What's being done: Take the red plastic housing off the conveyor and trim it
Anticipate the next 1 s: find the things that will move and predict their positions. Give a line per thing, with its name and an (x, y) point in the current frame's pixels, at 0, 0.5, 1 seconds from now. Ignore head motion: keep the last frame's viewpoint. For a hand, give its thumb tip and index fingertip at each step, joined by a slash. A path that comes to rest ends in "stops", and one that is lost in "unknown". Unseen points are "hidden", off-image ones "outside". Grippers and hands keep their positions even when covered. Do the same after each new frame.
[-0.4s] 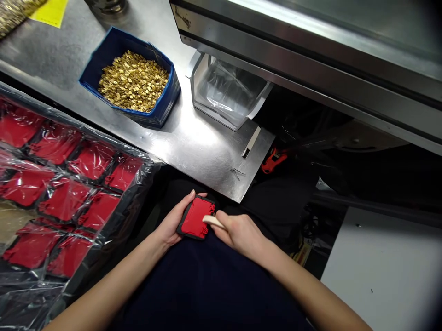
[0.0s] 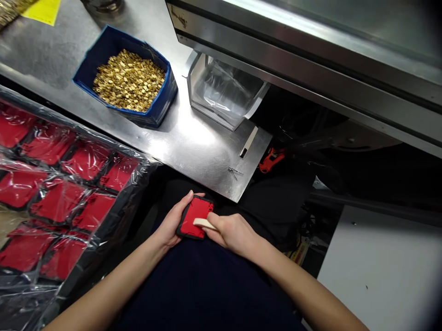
beige half-round scraper: (206, 224) (200, 191) (199, 155)
left hand: (194, 193)/(204, 197) (189, 194)/(200, 201) (184, 196)/(197, 191)
right hand: (204, 226)/(208, 223) (197, 192)/(204, 193) (278, 163)/(274, 156)

